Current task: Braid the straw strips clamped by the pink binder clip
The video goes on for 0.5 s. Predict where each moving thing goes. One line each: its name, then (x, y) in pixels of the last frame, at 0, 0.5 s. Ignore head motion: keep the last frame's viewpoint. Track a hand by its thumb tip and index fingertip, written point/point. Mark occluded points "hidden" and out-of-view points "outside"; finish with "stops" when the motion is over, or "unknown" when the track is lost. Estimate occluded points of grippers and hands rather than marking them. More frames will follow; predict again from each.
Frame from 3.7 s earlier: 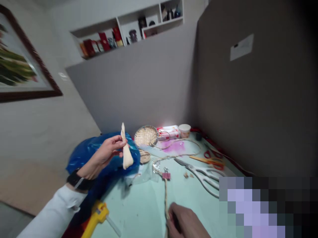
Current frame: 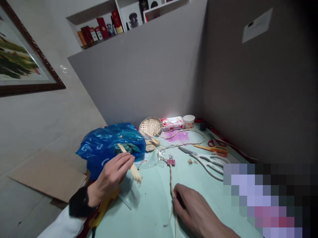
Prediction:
long pale straw strip: (130, 164) (167, 191)
left hand: (126, 168)/(137, 161) (161, 204)/(181, 198)

